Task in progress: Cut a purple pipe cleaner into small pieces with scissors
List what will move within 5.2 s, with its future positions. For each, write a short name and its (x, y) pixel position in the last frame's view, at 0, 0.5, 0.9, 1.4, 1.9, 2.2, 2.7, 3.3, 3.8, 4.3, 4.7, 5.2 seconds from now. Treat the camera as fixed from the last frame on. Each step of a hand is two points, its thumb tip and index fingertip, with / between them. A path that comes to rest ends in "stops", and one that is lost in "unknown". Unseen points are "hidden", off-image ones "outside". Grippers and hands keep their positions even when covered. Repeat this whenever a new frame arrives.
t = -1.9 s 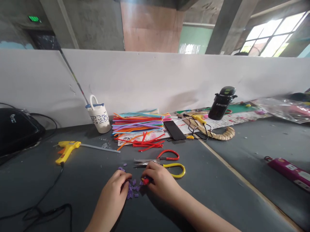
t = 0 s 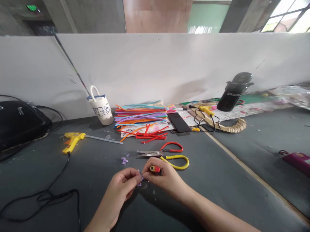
black lighter with red top: (155, 169) (158, 164) (156, 169) (152, 171) (152, 171) (151, 172) (150, 173) (151, 171) (150, 172) (154, 164) (156, 164) (156, 169)
small purple piece: (141, 177) (138, 172) (138, 171) (140, 170) (140, 170) (140, 170) (140, 170) (140, 170) (140, 170) (141, 171) (142, 172) (142, 176)
left hand: (142, 174)/(141, 179) (138, 171)/(138, 176) (137, 171)/(137, 176) (138, 171)/(138, 174) (138, 171)/(138, 176) (138, 171)/(138, 176) (139, 171)/(138, 177) (139, 171)/(139, 176) (139, 171)/(138, 176) (140, 172)/(140, 177) stops
right hand: (145, 175)/(145, 174) (156, 154)/(155, 172) (152, 156)/(158, 179) (147, 158)/(153, 181) (148, 158)/(152, 180) (147, 160)/(152, 182) (146, 161)/(152, 184) (147, 159)/(152, 180) (147, 162)/(152, 183) (144, 166)/(150, 172) (145, 170)/(149, 172) (145, 173)/(148, 177)

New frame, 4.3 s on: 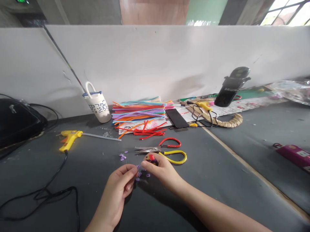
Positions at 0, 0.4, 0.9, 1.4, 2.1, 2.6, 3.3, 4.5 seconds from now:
black lighter with red top: (152, 160) (153, 160) (153, 164) (152, 163) (152, 164) (148, 167) (148, 167) (150, 158)
right hand: (141, 162)/(148, 168) (142, 165)/(146, 168) (143, 169)/(145, 172) (143, 168)/(145, 171) (150, 151)/(150, 173) (145, 157)/(148, 177) (146, 156)/(148, 177) (151, 151)/(143, 153)

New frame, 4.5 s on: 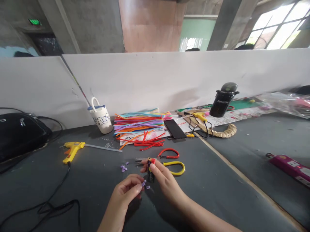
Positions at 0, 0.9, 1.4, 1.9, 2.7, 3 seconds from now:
black lighter with red top: (151, 170) (143, 173) (138, 169) (149, 168) (149, 176) (149, 165)
small purple piece: (143, 184) (145, 192) (145, 191) (144, 191) (137, 178) (142, 183)
left hand: (142, 183)/(142, 190) (145, 189)/(142, 196) unknown
right hand: (151, 163)/(144, 165) (147, 170)/(138, 170) (145, 167)/(141, 170) (149, 165)/(146, 168) (147, 163)/(150, 184) (148, 165)/(144, 171)

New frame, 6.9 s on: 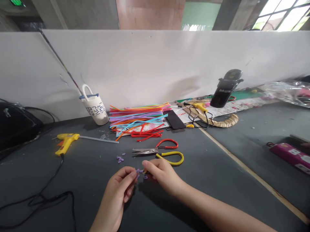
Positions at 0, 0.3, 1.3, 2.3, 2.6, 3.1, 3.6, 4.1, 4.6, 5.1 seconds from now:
black lighter with red top: (147, 172) (148, 169) (147, 170) (147, 170) (147, 170) (147, 170) (147, 170) (148, 167) stops
right hand: (143, 160)/(153, 179) (145, 158)/(152, 176) (144, 160)/(149, 178) (145, 160)/(151, 177) (146, 159)/(150, 177) (144, 159)/(149, 176) (146, 160)/(149, 177) (147, 156)/(150, 175) (141, 169)/(144, 173) (142, 174)/(143, 175)

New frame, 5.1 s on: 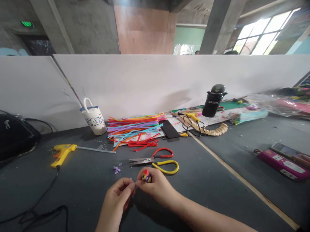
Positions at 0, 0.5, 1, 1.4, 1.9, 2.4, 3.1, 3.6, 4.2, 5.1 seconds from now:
black lighter with red top: (147, 176) (149, 177) (149, 175) (152, 171) (149, 178) (151, 178) (147, 172) (148, 174) (148, 171) (147, 180)
right hand: (138, 183)/(139, 184) (138, 184)/(138, 185) (139, 182)/(139, 184) (138, 176)/(139, 178) (138, 183)/(140, 184) (140, 182)/(140, 184) (142, 182)/(139, 179) (136, 181)/(139, 184) (140, 181)/(139, 178) (138, 184)/(137, 184)

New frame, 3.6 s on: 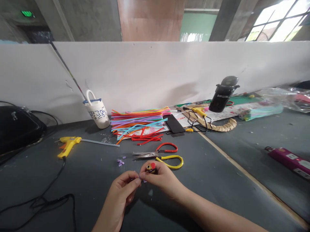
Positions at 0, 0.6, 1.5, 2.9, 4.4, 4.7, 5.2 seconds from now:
scissors with red and yellow handles: (158, 155) (158, 155) (158, 155) (155, 154) (152, 164) (150, 168) (150, 166)
black lighter with red top: (152, 168) (152, 164) (150, 173) (105, 137) stops
small purple piece: (140, 179) (139, 176) (139, 178) (118, 161) (142, 181) (141, 180) (131, 169)
left hand: (141, 178)/(140, 182) (139, 177)/(138, 182) (139, 178)/(138, 184) (118, 162)/(118, 167) (143, 184)/(143, 187) (143, 182)/(142, 184) (131, 171)/(129, 172)
right hand: (140, 174)/(143, 177) (145, 175)/(143, 171) (142, 177)/(141, 177) (165, 154)/(159, 153) (144, 179)/(148, 173) (144, 179)/(145, 174) (140, 184)/(147, 172)

